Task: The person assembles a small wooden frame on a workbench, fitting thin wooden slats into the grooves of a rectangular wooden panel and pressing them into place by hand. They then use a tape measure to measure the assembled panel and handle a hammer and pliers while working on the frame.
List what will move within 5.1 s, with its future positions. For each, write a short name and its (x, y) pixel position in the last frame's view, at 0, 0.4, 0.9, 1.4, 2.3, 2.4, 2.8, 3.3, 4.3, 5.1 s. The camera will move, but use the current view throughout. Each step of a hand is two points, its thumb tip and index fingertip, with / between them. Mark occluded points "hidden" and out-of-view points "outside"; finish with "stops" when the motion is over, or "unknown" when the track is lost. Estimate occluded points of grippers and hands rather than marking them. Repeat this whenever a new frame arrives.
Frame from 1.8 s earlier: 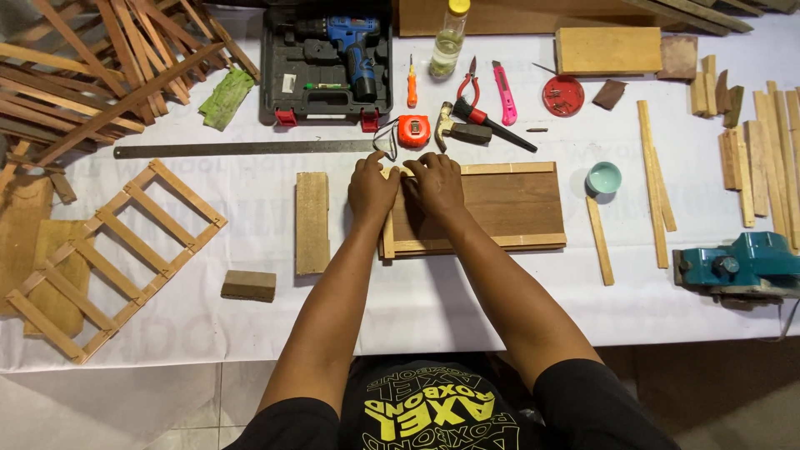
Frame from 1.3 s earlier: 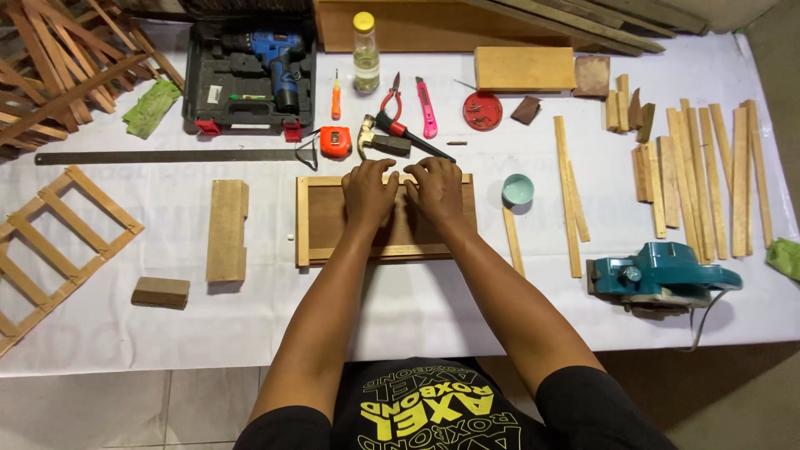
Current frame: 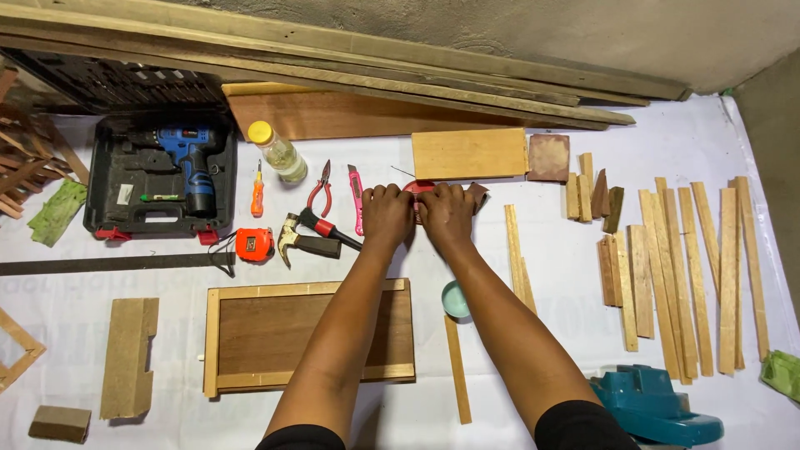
small thin nail: hidden hidden hidden (416, 218) (416, 218) (404, 225) (318, 266) (231, 296) (228, 313) (229, 310)
left hand: (412, 205)/(407, 198) (410, 202)/(405, 200) (408, 203)/(407, 197) (412, 218)/(409, 213) (405, 221)/(412, 212) (393, 230)/(401, 221) (309, 276)/(312, 266) (216, 315)/(220, 304) (225, 316)/(227, 304) (234, 310)/(236, 299)
right hand: (419, 206)/(421, 195) (419, 206)/(420, 196) (427, 207)/(432, 201) (422, 218)/(425, 213) (423, 221)/(419, 222) (408, 223)/(407, 225) (322, 259)/(324, 261) (242, 290)/(254, 294) (229, 313)/(239, 303) (232, 320)/(235, 317)

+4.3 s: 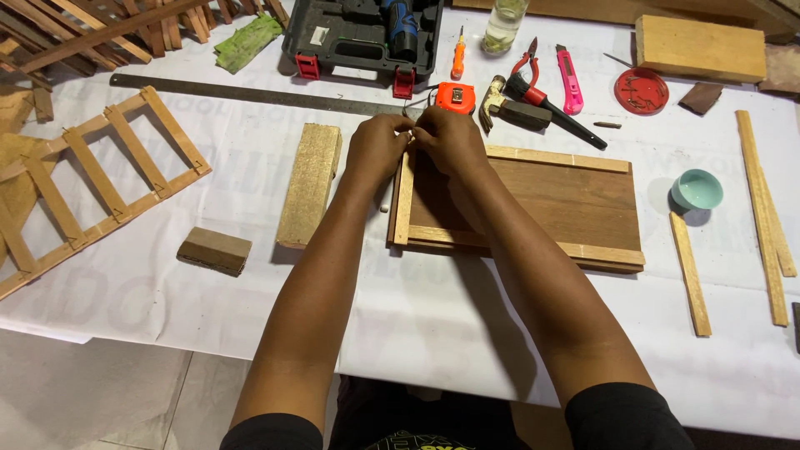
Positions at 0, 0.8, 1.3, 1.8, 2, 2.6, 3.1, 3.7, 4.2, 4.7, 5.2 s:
claw hammer with black handle: (512, 111) (512, 111) (512, 111) (512, 111) (512, 111) (516, 93) (474, 105) (435, 113) (424, 114) (424, 114) (428, 89)
left hand: (408, 133)/(411, 122) (407, 140)/(410, 131) (414, 139)/(415, 127) (487, 102)/(483, 96) (501, 100)/(499, 86) (511, 102)/(508, 89) (443, 98)/(438, 81) (414, 144)/(396, 137) (414, 143)/(405, 139) (413, 144)/(405, 139) (416, 150)/(402, 141)
right hand: (414, 130)/(422, 126) (417, 138)/(421, 135) (431, 129)/(434, 122) (509, 107)/(511, 97) (515, 111)/(517, 95) (518, 112)/(522, 96) (477, 105)/(484, 109) (436, 113)/(437, 117) (426, 114)/(430, 117) (427, 114)/(430, 114) (432, 93)/(431, 90)

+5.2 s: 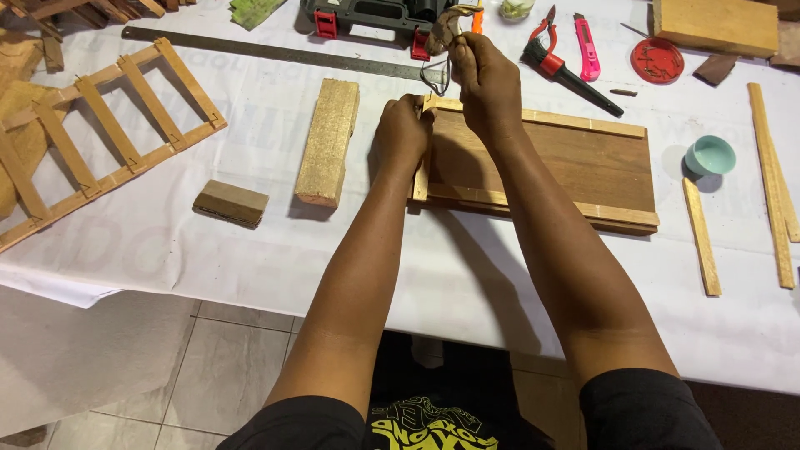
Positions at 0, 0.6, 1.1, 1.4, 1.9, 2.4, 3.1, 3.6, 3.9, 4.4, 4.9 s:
claw hammer with black handle: (454, 40) (447, 48) (441, 69) (440, 74) (468, 65) (513, 69) (523, 71) (525, 82) stops
left hand: (433, 112)/(418, 103) (430, 110)/(417, 102) (428, 111)/(417, 104) (426, 104)/(417, 102) (429, 98)/(413, 96) (505, 77)/(501, 62) (519, 63)/(518, 46) (646, 19)/(646, 4) (712, 25)/(714, 8) (721, 18)/(723, 3) (667, 34)/(659, 30)
right hand: (458, 43)/(454, 43) (455, 49)/(453, 54) (444, 67)/(446, 73) (443, 74)/(448, 76) (469, 73)/(476, 58) (511, 82)/(516, 59) (528, 72)/(533, 50) (649, 18)/(659, 3) (724, 37)/(740, 16) (739, 30)/(750, 14) (674, 39)/(680, 27)

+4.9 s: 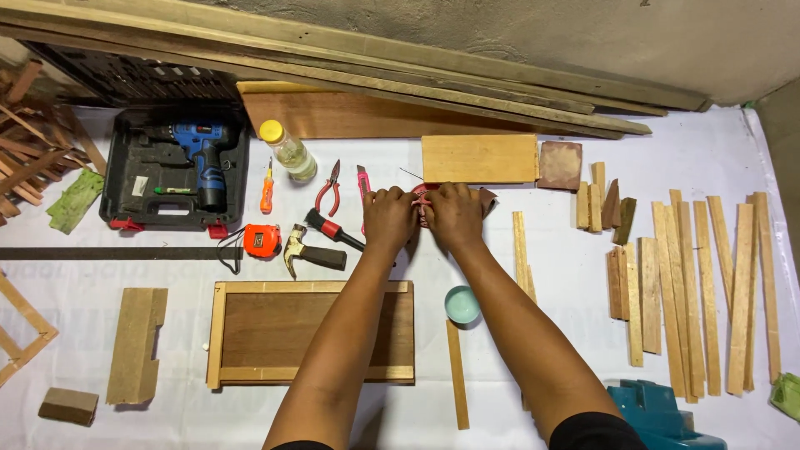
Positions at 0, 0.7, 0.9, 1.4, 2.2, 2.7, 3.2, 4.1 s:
small thin nail: hidden hidden hidden hidden (290, 292) (234, 303) (221, 328) (209, 395)
left hand: (416, 206)/(412, 200) (415, 205)/(412, 196) (417, 204)/(413, 197) (392, 223)/(388, 218) (285, 297)/(286, 287) (237, 305)/(236, 297) (226, 326)/(221, 319) (212, 418)/(205, 393)
right hand: (424, 209)/(430, 196) (430, 201)/(434, 199) (429, 200)/(434, 195) (410, 225)/(412, 212) (291, 296)/(298, 291) (234, 312)/(230, 308) (224, 334)/(218, 336) (217, 395)/(216, 392)

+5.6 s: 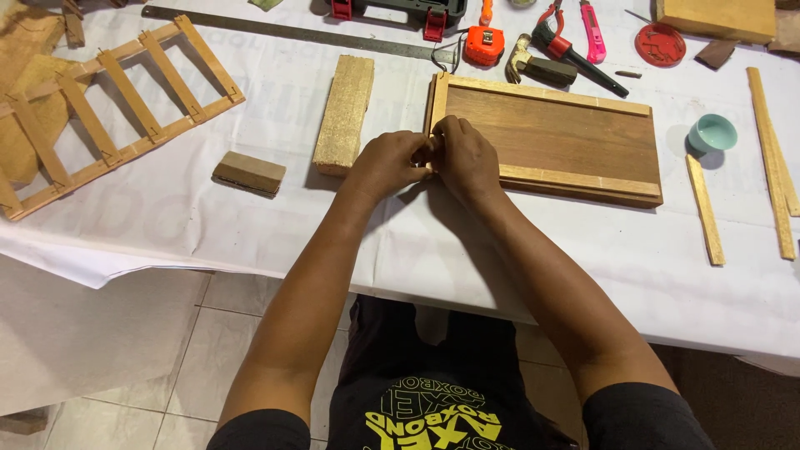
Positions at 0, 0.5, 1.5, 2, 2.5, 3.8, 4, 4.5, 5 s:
left hand: (430, 173)/(429, 154) (428, 167)/(427, 148) (429, 165)/(430, 147) (416, 157)/(423, 135) (425, 158)/(429, 145) (425, 162)/(430, 143) (425, 165)/(428, 138) (489, 94)/(492, 78) (515, 63)/(514, 58)
right hand: (432, 142)/(441, 133) (431, 138)/(443, 130) (442, 128)/(450, 125) (445, 129)/(448, 123) (439, 142)/(440, 138) (431, 156)/(435, 142) (437, 154)/(436, 137) (508, 93)/(512, 78) (539, 70)/(542, 51)

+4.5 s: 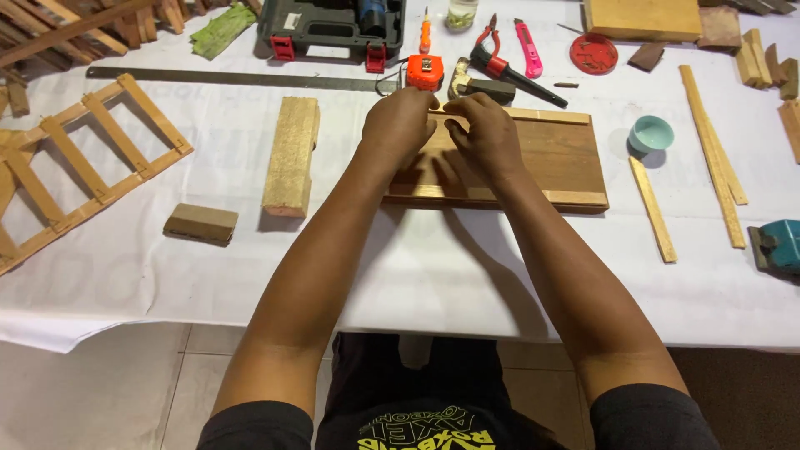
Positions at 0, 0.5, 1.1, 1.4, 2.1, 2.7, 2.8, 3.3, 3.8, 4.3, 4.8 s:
claw hammer with black handle: (478, 87) (478, 87) (480, 83) (465, 85) (410, 150) (399, 157) (399, 158) (402, 156) (397, 164) (396, 165) (397, 157)
left hand: (430, 124)/(432, 108) (460, 86)/(459, 81) (471, 91)/(465, 82) (458, 87)/(449, 75) (376, 205)/(370, 174) (377, 195)/(373, 179) (378, 197)/(375, 180) (377, 204)/(376, 152) (382, 197)/(381, 173) (384, 200)/(381, 179) (383, 201)/(379, 169)
right hand: (447, 123)/(449, 109) (482, 92)/(482, 74) (477, 94)/(484, 83) (462, 99)/(470, 80) (404, 163)/(407, 159) (395, 166)/(402, 170) (394, 166)/(402, 170) (402, 168)/(406, 154) (400, 176)/(399, 161) (399, 177)/(403, 167) (399, 169)/(401, 152)

